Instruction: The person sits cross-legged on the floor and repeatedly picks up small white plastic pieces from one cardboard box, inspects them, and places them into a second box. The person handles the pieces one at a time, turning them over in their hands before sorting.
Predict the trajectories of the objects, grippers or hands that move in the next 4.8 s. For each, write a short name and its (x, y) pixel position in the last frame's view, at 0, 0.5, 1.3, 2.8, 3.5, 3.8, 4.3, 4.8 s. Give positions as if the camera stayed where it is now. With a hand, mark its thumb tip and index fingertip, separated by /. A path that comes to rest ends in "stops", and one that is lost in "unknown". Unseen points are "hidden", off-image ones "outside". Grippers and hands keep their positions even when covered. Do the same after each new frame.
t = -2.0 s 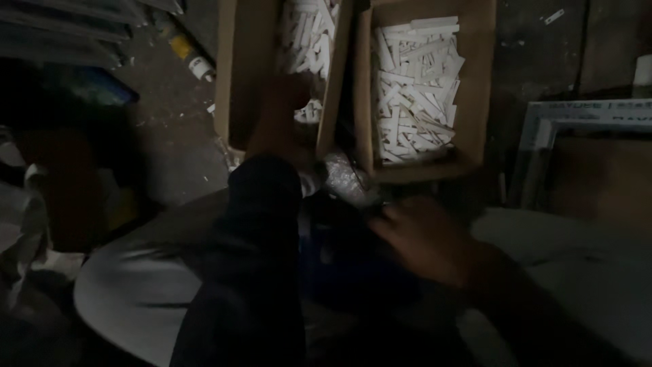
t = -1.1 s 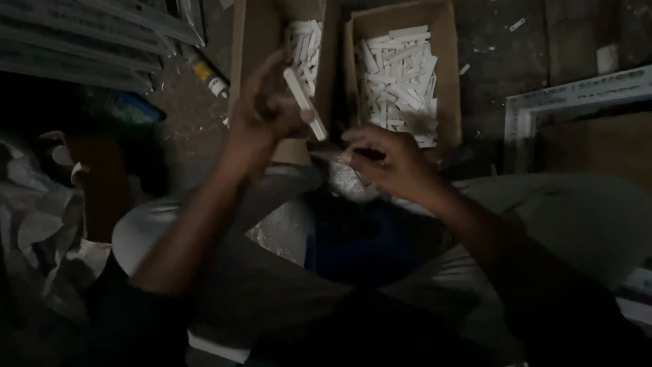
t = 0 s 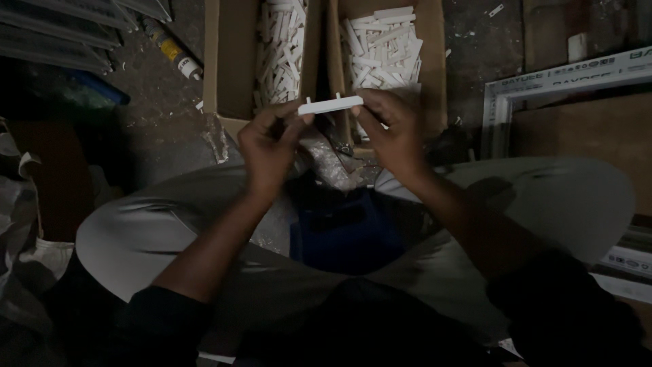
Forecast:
white plastic piece: (330, 105) (324, 105) (328, 105) (322, 109) (342, 143) (343, 122) (338, 136) (364, 148)
thin white plastic strip: hidden hidden hidden hidden hidden (376, 94) (377, 119) hidden
left hand: (307, 118)/(300, 103) (301, 112)/(294, 94) (301, 110)/(300, 93) (306, 115)/(295, 89) (331, 135)/(340, 112) (325, 127)/(326, 114) (323, 127)/(324, 115) (310, 116)/(305, 97)
right hand: (355, 110)/(357, 92) (348, 117)/(352, 103) (354, 115)/(361, 100) (350, 113)/(348, 110) (347, 120)/(344, 118) (387, 74)/(384, 79) (371, 86)/(365, 88) (359, 139)/(350, 120)

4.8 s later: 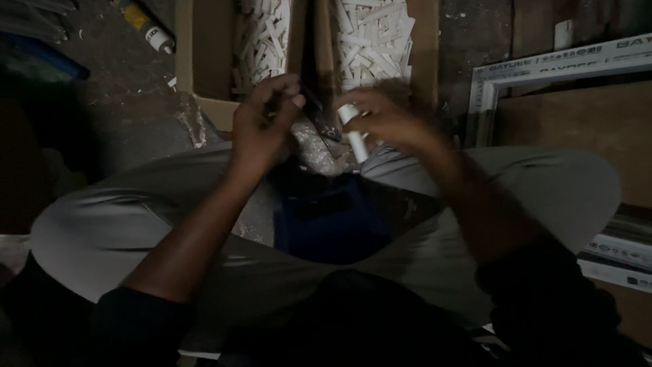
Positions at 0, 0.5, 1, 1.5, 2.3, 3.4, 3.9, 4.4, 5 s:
white plastic piece: hidden hidden hidden hidden hidden (319, 78) (310, 90) (311, 95) (316, 91)
left hand: (299, 100)/(293, 78) (264, 74)/(258, 50) (280, 24)/(282, 18) (264, 64)/(264, 60) (231, 35)/(231, 31) (293, 96)/(280, 64) (286, 92)/(285, 74) (291, 98)/(283, 74) (294, 101)/(282, 81)
right hand: (349, 124)/(339, 104) (398, 48)/(403, 53) (352, 199)/(334, 176) (366, 236)/(335, 195) (352, 190)/(337, 162) (357, 81)/(353, 72) (336, 105)/(332, 91) (334, 112)/(332, 99) (345, 97)/(343, 79)

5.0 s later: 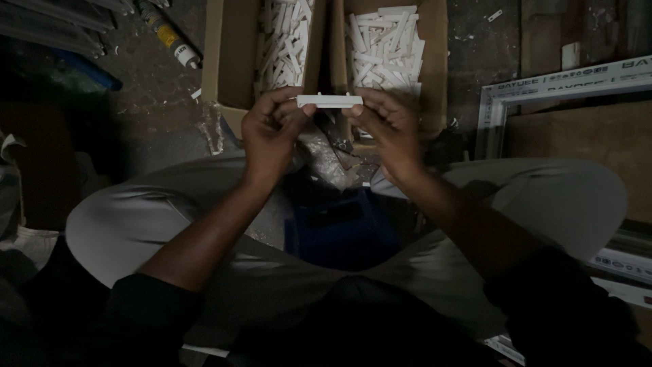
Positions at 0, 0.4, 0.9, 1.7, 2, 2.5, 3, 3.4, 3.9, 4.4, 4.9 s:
white plastic piece: (330, 101) (336, 106) (322, 104) (333, 135) (316, 117) (323, 121) hidden hidden hidden hidden hidden
left hand: (309, 110)/(299, 91) (317, 117)/(307, 106) (306, 106)/(296, 86) (319, 120)/(328, 101) (301, 108)/(304, 85) (309, 117)/(306, 98) (258, 75)/(252, 53) (278, 55)/(281, 45) (278, 79)/(280, 72) (258, 64)/(260, 51) (307, 120)/(303, 102)
right hand: (357, 108)/(356, 91) (362, 107)/(362, 93) (351, 116)/(351, 110) (345, 128)/(340, 131) (408, 62)/(401, 63) (388, 101)/(385, 94) (389, 123)/(391, 97) (365, 180)/(351, 155) (372, 208)/(354, 188) (360, 178)/(352, 144) (366, 106)/(359, 93)

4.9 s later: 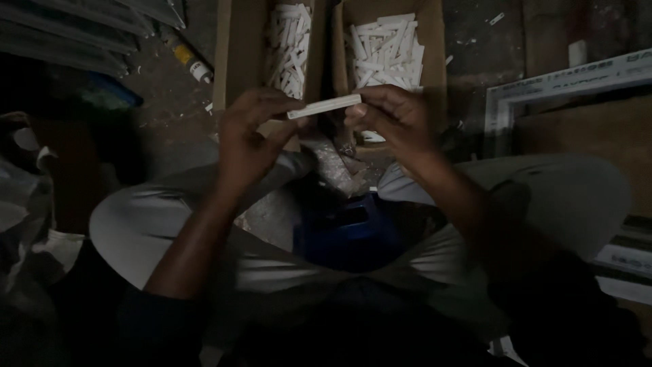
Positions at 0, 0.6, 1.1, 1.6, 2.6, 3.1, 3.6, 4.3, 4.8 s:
white plastic piece: (325, 106) (331, 103) (319, 113) (318, 108) (326, 112) (327, 112) (330, 114) (323, 116) (332, 149)
left hand: (304, 122)/(299, 105) (305, 114)/(301, 98) (299, 110)/(297, 91) (299, 109)/(295, 89) (307, 119)/(303, 105) (308, 119)/(301, 108) (312, 121)/(304, 112) (307, 113)/(302, 90) (318, 133)/(323, 116)
right hand: (361, 107)/(355, 96) (360, 106)/(359, 99) (343, 132)/(343, 126) (343, 123)/(340, 111) (354, 116)/(352, 103) (354, 116)/(353, 102) (356, 117)/(355, 104) (357, 107)/(350, 111) (339, 136)/(340, 147)

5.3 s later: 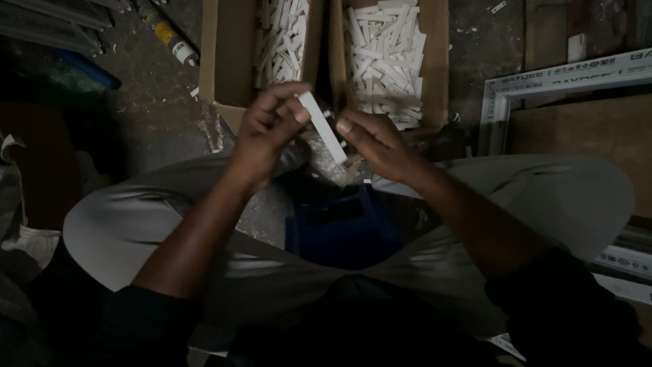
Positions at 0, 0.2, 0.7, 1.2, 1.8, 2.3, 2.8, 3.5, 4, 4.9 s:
white plastic piece: (323, 127) (316, 119) (350, 88) (359, 96) (356, 98) (339, 66) (297, 68) (331, 0) outside (313, 46)
left hand: (307, 114)/(309, 89) (297, 105)/(300, 81) (330, 106)/(317, 100) (346, 125)/(341, 109) (342, 124)/(337, 109) (314, 76)/(307, 59) (270, 81)/(245, 44) outside (200, 139)/(181, 107) (298, 53)/(288, 25)
right hand: (342, 123)/(339, 142) (340, 134)/(339, 150) (378, 90)/(377, 70) (381, 90)/(381, 71) (380, 86)/(378, 81) (372, 72)/(371, 63) (326, 82)/(322, 60) (351, 21)/(352, 5) (344, 15)/outside (336, 67)/(338, 49)

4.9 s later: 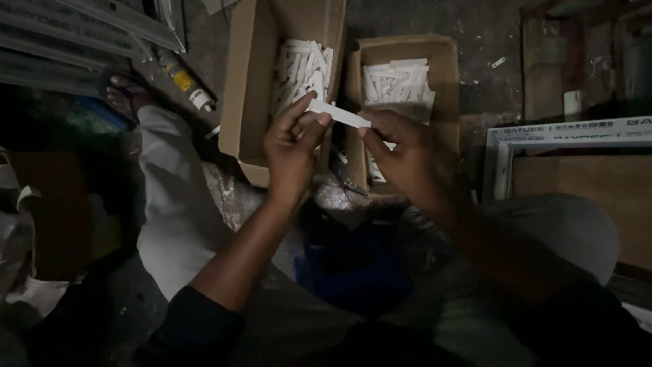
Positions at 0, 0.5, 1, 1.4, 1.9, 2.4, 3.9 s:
white plastic piece: (339, 114) (340, 119) (351, 148) (348, 152) (354, 143) (292, 111) hidden
left hand: (324, 120)/(314, 93) (325, 122)/(314, 97) (339, 137)/(347, 109) (335, 135)/(348, 113) (372, 192)/(353, 94) (321, 142)/(276, 69) (304, 123)/(301, 116)
right hand: (362, 135)/(363, 118) (357, 138)/(360, 122) (359, 141)/(359, 147) (357, 145)/(357, 151) (361, 136)/(362, 141) (438, 91)/(434, 104) (404, 203)/(392, 167)

